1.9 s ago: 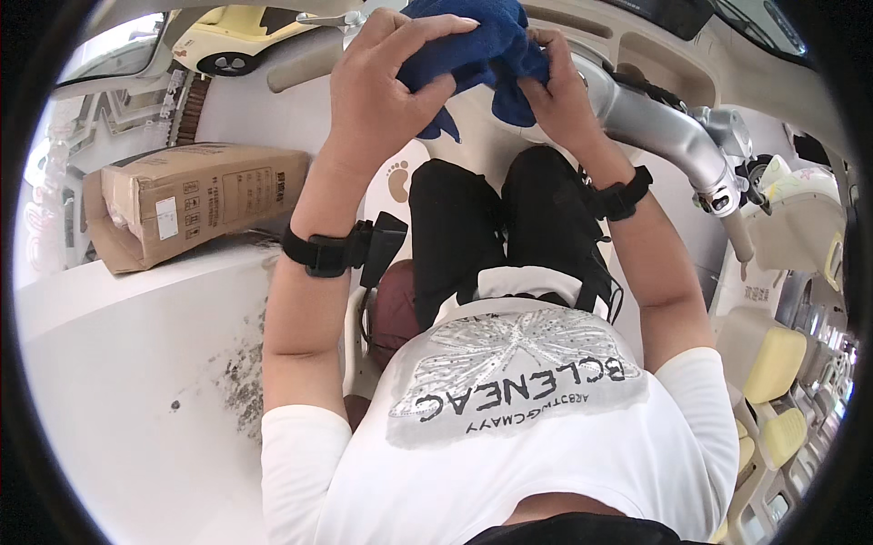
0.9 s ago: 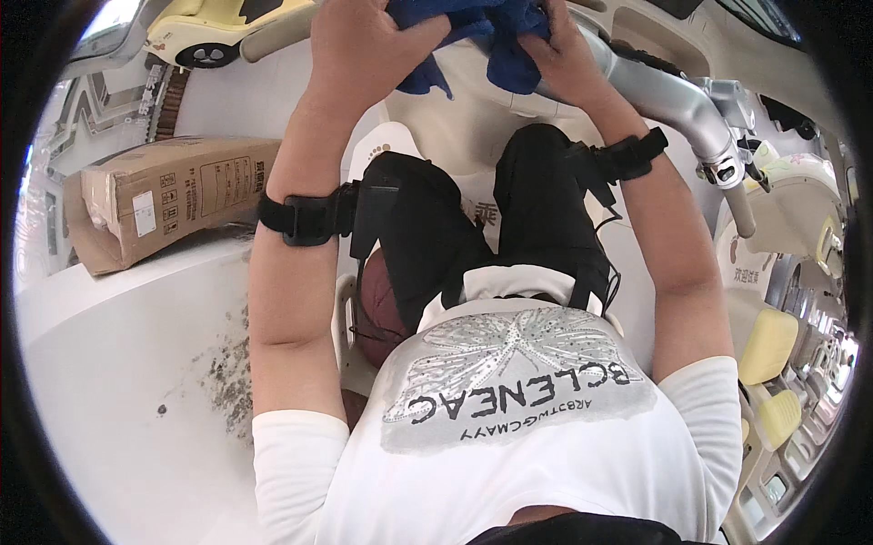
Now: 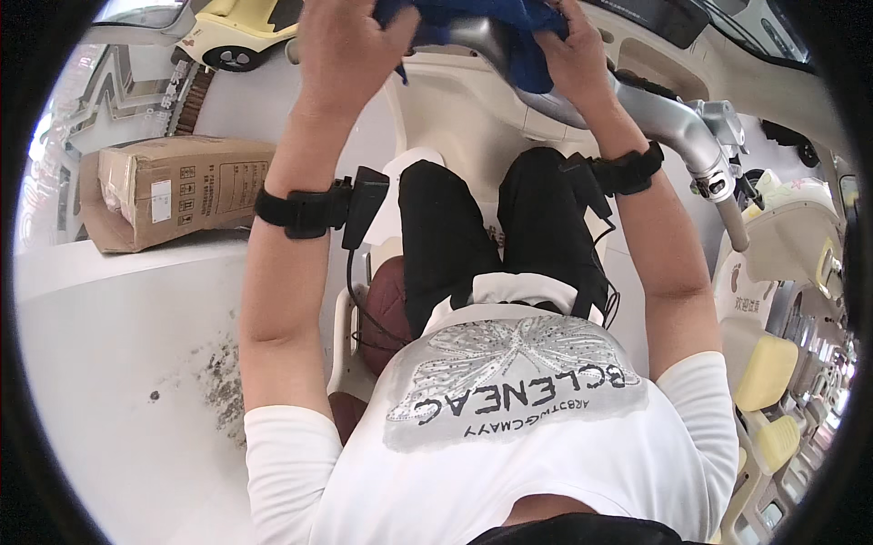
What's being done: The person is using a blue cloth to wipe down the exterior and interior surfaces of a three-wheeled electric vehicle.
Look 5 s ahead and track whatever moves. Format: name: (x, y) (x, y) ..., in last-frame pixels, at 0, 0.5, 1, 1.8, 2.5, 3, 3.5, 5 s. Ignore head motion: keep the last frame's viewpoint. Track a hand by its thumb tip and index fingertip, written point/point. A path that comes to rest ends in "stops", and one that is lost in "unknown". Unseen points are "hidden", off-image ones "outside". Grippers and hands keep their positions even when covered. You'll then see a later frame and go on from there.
blue cloth: (488, 19) (424, 34) (377, 77) (358, 12) outside (372, 24) outside (441, 148)
left hand: (398, 14)/outside (345, 66)/(355, 14) (321, 84)/(331, 44) (281, 34)/outside (328, 28)/(339, 9) (328, 50)/(335, 23) (297, 51)/(308, 17) (385, 136)/(403, 116)
right hand: (532, 32)/outside (488, 62)/(453, 36) (427, 113)/(395, 102) (436, 30)/(389, 16) (439, 20)/(415, 12) (411, 72)/(394, 66) (449, 36)/(426, 28) (486, 161)/(475, 140)

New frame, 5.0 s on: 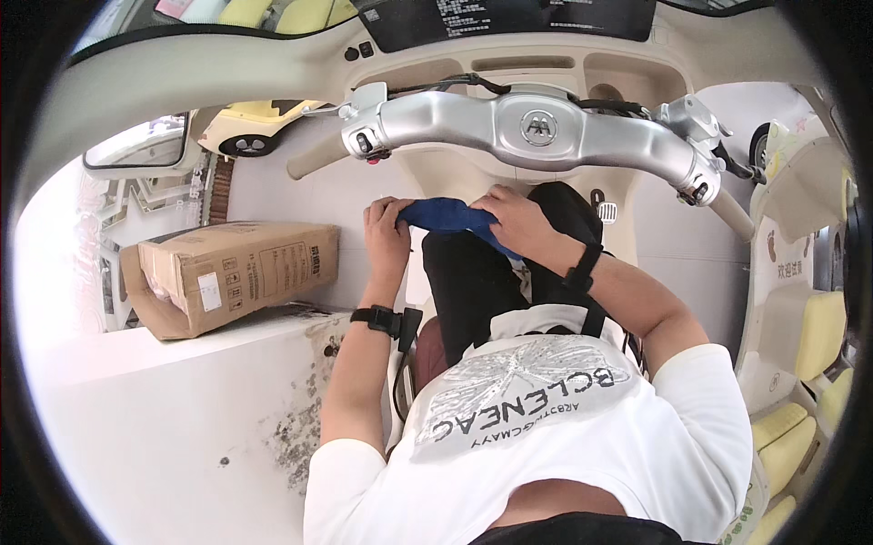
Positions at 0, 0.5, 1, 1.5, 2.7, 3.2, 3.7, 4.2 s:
blue cloth: (447, 218) (425, 168) (430, 166) (436, 164) (526, 194) (566, 208) (538, 73) (535, 120)
left hand: (397, 217)/(408, 196) (398, 171)/(402, 147) (394, 146)/(384, 127) (371, 143)/(365, 129) (494, 197)/(513, 172) (524, 216)/(552, 196) (519, 106)/(530, 71) (507, 157)/(526, 121)
right hand: (490, 219)/(475, 204) (461, 171)/(434, 152) (415, 144)/(414, 136) (439, 152)/(428, 138) (554, 209)/(537, 196) (603, 220)/(582, 202) (557, 124)/(543, 87) (542, 180)/(540, 132)

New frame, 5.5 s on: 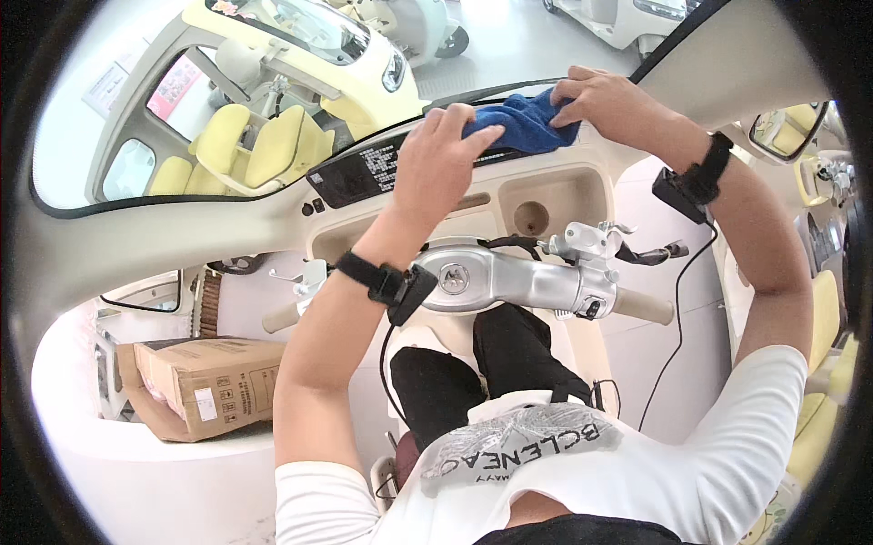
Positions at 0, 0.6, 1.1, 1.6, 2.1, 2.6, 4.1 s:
blue cloth: (521, 124) (511, 154) (495, 164) (447, 152) (391, 143) (360, 186) (429, 213)
left hand: (470, 146)/(496, 130) (459, 163)/(482, 157) (446, 163)/(467, 158) (399, 151)/(430, 147) (343, 140)/(371, 138) (318, 187)/(345, 184) (378, 209)/(408, 204)
right hand: (577, 117)/(557, 122) (549, 153)/(533, 156) (545, 160)/(521, 157) (509, 151)/(487, 151) (450, 135)/(423, 135) (412, 171)/(391, 171) (508, 195)/(478, 202)

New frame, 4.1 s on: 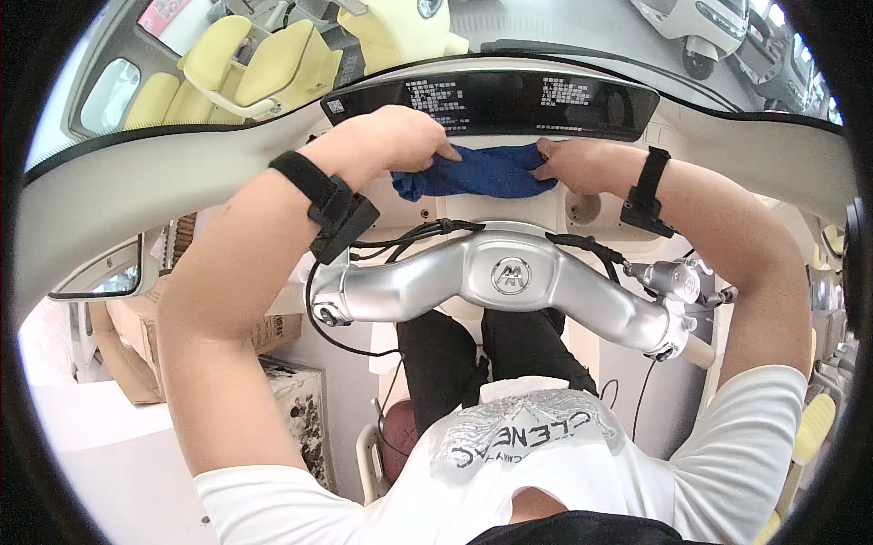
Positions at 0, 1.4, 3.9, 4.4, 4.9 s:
blue cloth: (477, 173) (615, 8) hidden hidden outside
left hand: (416, 157)/(453, 157) outside unknown
right hand: (574, 175)/(534, 171) (714, 30)/(693, 16) unknown

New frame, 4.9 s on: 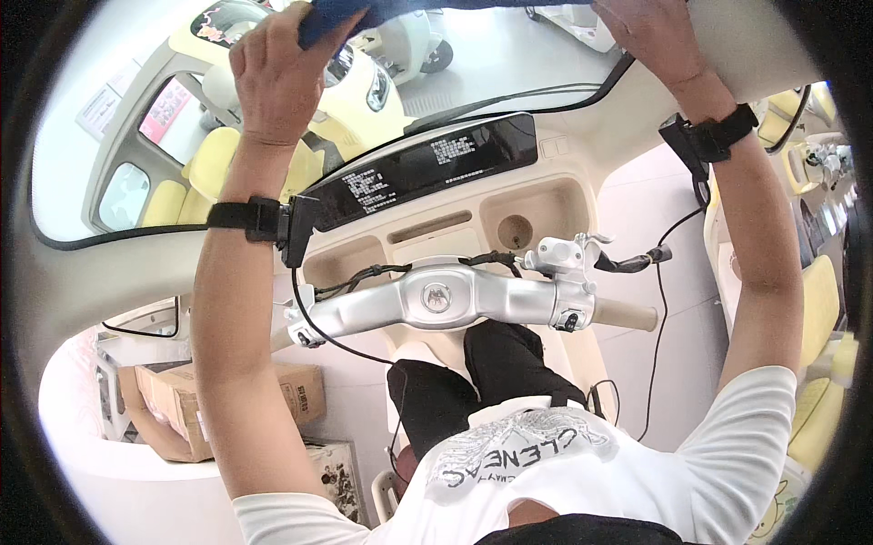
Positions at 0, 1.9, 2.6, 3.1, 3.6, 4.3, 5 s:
blue cloth: (396, 7) hidden hidden (315, 98) (307, 78) (325, 156) (374, 321)

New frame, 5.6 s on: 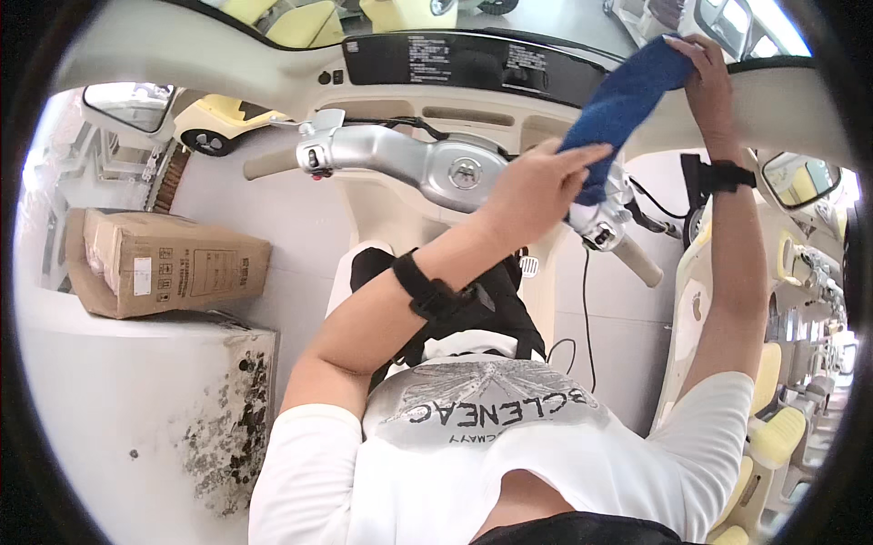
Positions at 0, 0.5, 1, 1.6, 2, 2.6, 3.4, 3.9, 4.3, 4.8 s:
blue cloth: (621, 109) (554, 103) (607, 121) (592, 127) (645, 184) (639, 233) (523, 294) (483, 223) (491, 237) (553, 229)
left hand: (583, 173)/(605, 147) (556, 174)/(528, 115) (614, 165)/(623, 126) (608, 145)/(590, 97) (620, 179)/(637, 147) (597, 270)/(625, 264) (495, 282)/(507, 261) (461, 224)/(458, 209) (463, 242)/(465, 224) (519, 226)/(511, 215)
right hand: (693, 59)/(672, 32) outside (624, 70)/(616, 59) (612, 85)/(594, 76) (697, 212)/(693, 192) (641, 279)/(647, 252) (568, 299)/(565, 285) (526, 181)/(534, 165) (518, 216)/(523, 200) (609, 204)/(618, 195)

